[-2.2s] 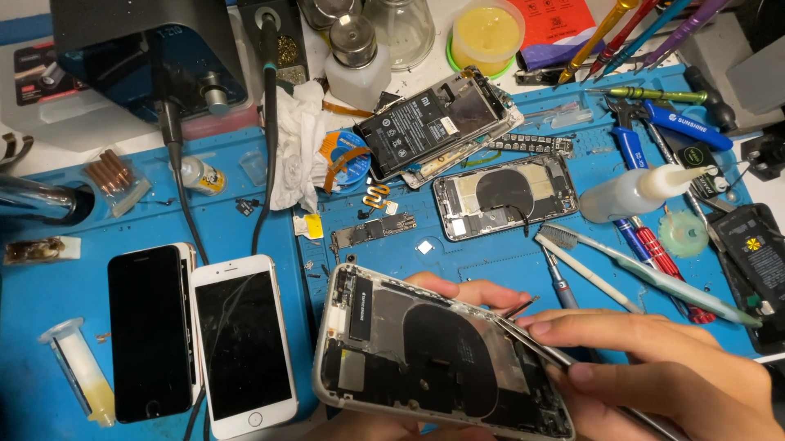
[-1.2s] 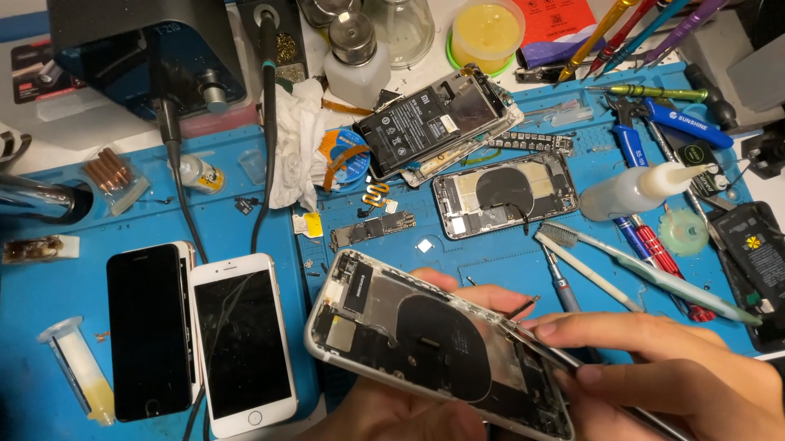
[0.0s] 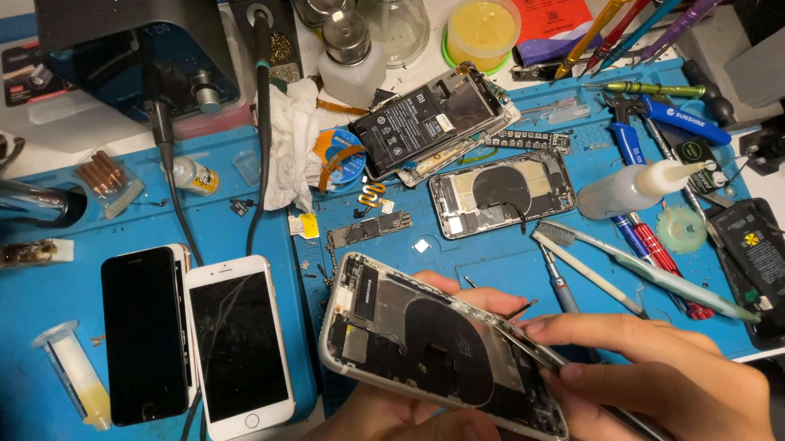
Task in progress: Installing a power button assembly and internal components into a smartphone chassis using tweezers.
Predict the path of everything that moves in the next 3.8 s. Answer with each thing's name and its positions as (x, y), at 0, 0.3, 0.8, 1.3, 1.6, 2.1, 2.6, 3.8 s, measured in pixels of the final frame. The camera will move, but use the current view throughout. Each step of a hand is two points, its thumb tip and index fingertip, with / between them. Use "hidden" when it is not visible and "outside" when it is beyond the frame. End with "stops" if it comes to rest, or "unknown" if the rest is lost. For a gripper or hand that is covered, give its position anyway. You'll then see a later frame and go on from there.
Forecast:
silver smartphone chassis with black charging coil: (439, 347) (441, 347) (443, 349) (448, 345) (451, 339) (434, 326) (435, 339) (429, 315)
metal tweezers: (579, 377) (580, 377) (580, 377) (580, 377) (582, 381) (638, 374) (645, 368) (663, 275)
left hand: (470, 404)/(456, 298) (469, 407)/(458, 300) (485, 414)/(462, 298) (489, 413)/(463, 294) (496, 407)/(467, 296) (470, 383)/(453, 274) (460, 409)/(458, 269) (481, 436)/(450, 236)
right hand: (561, 380)/(531, 342) (557, 380)/(528, 337) (564, 383)/(545, 389) (558, 386)/(543, 377) (549, 382)/(542, 376) (598, 377)/(624, 373) (600, 369)/(624, 368) (642, 294)/(680, 248)

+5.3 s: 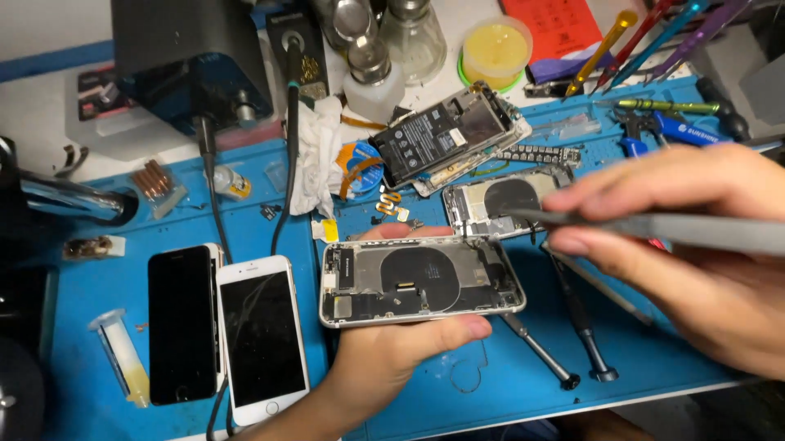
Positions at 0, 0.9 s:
silver smartphone chassis with black charging coil: (421, 281) (434, 303)
metal tweezers: (669, 228) (626, 339)
left hand: (479, 329)/(408, 236) (497, 370)/(420, 256)
right hand: (569, 248)/(596, 206) (564, 320)/(559, 308)

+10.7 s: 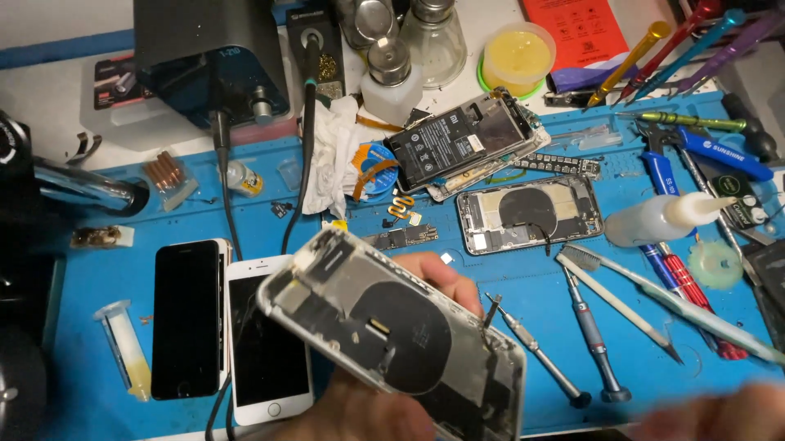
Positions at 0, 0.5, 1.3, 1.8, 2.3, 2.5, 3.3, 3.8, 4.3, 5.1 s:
silver smartphone chassis with black charging coil: (395, 336) (387, 286) (654, 318) (643, 269) (602, 280) (605, 277) (607, 297) (581, 302) (489, 281) (479, 280)
metal tweezers: hidden hidden outside outside outside outside outside (779, 257) (680, 281) (681, 262)
left hand: (413, 412)/(452, 278) (439, 313)/(461, 257) (652, 385)/(619, 391) (569, 355)/(457, 208) (546, 336)/(457, 243) (540, 344)/(459, 241) (510, 350)/(533, 289) (488, 335)/(534, 343) (472, 271)/(507, 253) (469, 269)/(492, 237)

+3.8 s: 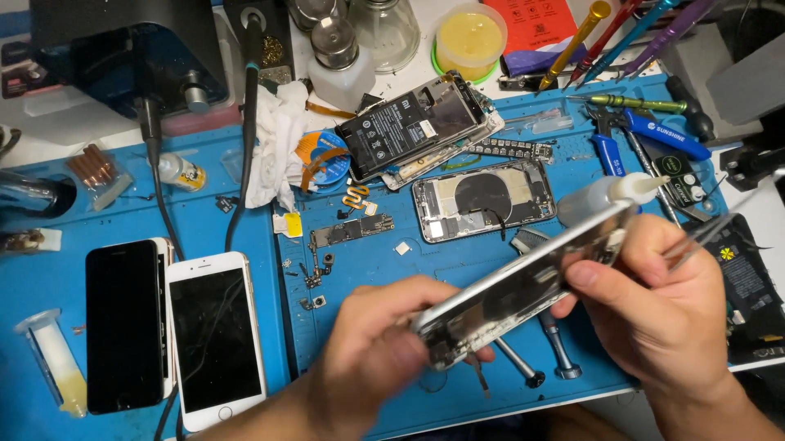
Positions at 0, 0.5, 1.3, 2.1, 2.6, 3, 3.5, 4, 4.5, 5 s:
silver smartphone chassis with black charging coil: (525, 285) (439, 269) (428, 268) (439, 275) (439, 285) (438, 303) (435, 301) (434, 305) (432, 309) (399, 345)
metal tweezers: (705, 233) (643, 253) (619, 243) stops
pale green toothbrush: (534, 239) (534, 239) (626, 271) (541, 291) (552, 285) (579, 283) (582, 283) (572, 268) (593, 281) (586, 266)
left hand: (424, 326)/(478, 330) (418, 260)/(459, 239) (413, 257)/(443, 224) (438, 288)/(451, 218) (441, 295)/(453, 223) (450, 337)/(441, 227) (446, 331)/(440, 225) (451, 352)/(432, 223) (448, 380)/(429, 228) (426, 419)/(393, 273)
right hand: (574, 277)/(650, 288) (619, 275)/(616, 271) (625, 299)/(627, 264) (555, 288)/(547, 275) (588, 281)/(555, 272) (596, 290)/(593, 262) (586, 292)/(588, 259) (582, 286)/(578, 246) (602, 305)/(591, 269) (585, 350)/(596, 297)

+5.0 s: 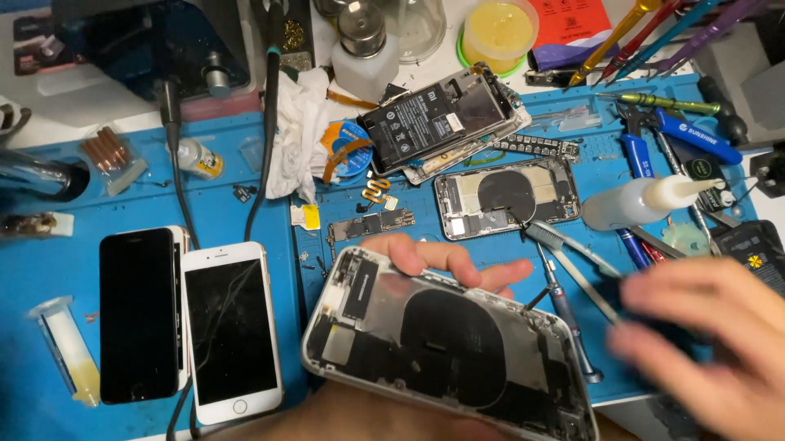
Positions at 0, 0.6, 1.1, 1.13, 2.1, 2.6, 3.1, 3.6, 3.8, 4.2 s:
silver smartphone chassis with black charging coil: (446, 347) (521, 361) (527, 365) (528, 365) (526, 365) (518, 361) (517, 361) stops
left hand: (486, 429)/(434, 269) (475, 340)/(463, 285) (466, 318)/(463, 290) (466, 319)/(462, 290) (460, 313)/(460, 292) (495, 391)/(477, 283) (497, 396)/(477, 279) (491, 403)/(473, 284) (489, 397)/(470, 286) (470, 374)/(469, 290)
right hand: (616, 355)/(631, 301) (632, 378)/(620, 328) (640, 384)/(633, 341) (638, 384)/(633, 341) (644, 376)/(629, 331) (640, 383)/(638, 334) (643, 389)/(637, 358) (621, 388)/(629, 352) (621, 384)/(629, 358) (615, 386)/(631, 351)

